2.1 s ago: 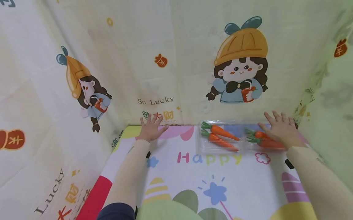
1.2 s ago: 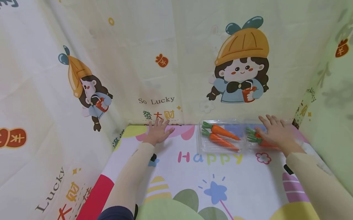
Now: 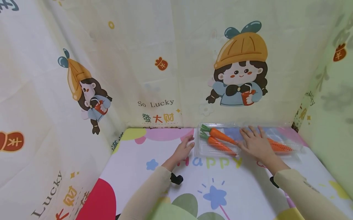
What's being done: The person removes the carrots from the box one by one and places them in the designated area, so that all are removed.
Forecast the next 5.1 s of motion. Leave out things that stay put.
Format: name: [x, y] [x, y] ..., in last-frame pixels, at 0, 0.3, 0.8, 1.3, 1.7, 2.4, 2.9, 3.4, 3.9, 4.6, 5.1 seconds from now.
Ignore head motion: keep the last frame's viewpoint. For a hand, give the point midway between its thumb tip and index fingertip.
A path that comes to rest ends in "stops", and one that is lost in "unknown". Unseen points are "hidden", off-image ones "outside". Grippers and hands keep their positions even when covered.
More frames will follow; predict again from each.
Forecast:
clear plastic clamshell box: [221, 141] [220, 141] [218, 144] [213, 150] [213, 153] [212, 156] stops
orange toy carrot: [220, 135] [220, 135] [217, 138] [213, 144] [213, 147] [213, 151] stops
orange toy carrot: [218, 145] [218, 145] [216, 148] [213, 154] [211, 158] [210, 161] stops
left hand: [193, 140] [195, 144] [192, 149] [189, 156] [189, 161] [188, 167] [189, 168] [189, 171] [188, 173] [187, 168] [186, 168]
right hand: [240, 137] [239, 139] [237, 143] [234, 147] [234, 151] [239, 156] [241, 162] [242, 165] [242, 166] [244, 173] [244, 177]

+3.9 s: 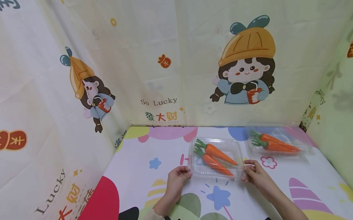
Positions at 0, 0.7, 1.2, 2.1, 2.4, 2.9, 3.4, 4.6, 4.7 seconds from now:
left hand: [191, 173] [190, 168] [189, 168] [189, 169] [189, 169] [189, 170] [188, 170] [189, 158] [189, 157]
right hand: [246, 167] [248, 174] [249, 178] [246, 176] [247, 175] [247, 175] [247, 181] [239, 168] [237, 166]

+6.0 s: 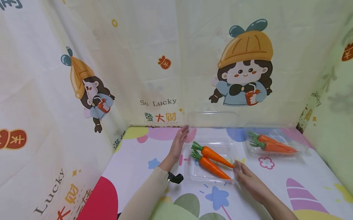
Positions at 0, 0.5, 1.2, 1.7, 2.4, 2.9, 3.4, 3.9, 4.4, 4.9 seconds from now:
left hand: [184, 129] [187, 129] [188, 135] [188, 138] [186, 144] [186, 158] [186, 162] [186, 165] stops
right hand: [236, 168] [236, 170] [238, 174] [238, 174] [237, 163] [223, 164] [217, 162] [216, 164] [214, 163] [214, 159]

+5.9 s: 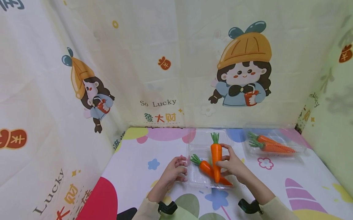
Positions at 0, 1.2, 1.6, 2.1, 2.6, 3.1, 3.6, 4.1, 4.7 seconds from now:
orange toy carrot: [217, 158] [238, 166] [248, 172] [254, 181] stops
right hand: [219, 156] [242, 160] [253, 165] [256, 174] [256, 176] [257, 172] [255, 167] [235, 172] [218, 176]

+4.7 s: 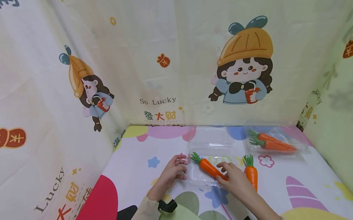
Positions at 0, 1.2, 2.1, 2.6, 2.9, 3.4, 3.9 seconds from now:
left hand: [186, 164] [186, 164] [187, 153] [189, 155] stops
right hand: [217, 175] [208, 169] [204, 167] [203, 167] [203, 167] [203, 166] [204, 158]

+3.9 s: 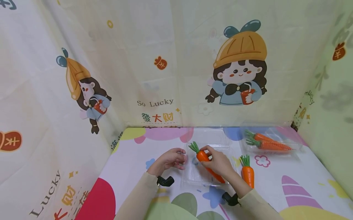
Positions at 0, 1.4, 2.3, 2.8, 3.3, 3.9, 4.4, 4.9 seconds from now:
clear plastic clamshell box: [209, 159] [209, 159] [209, 159] [209, 159] [209, 159] [209, 159] [205, 159] [199, 158]
orange toy carrot: [207, 163] [221, 158] [241, 166] [256, 176] [261, 184] stops
left hand: [186, 158] [186, 158] [186, 158] [186, 158] [186, 158] [186, 158] [181, 158] [173, 157]
right hand: [201, 159] [220, 149] [243, 155] [259, 164] [264, 171] [268, 170] [277, 167] [299, 153]

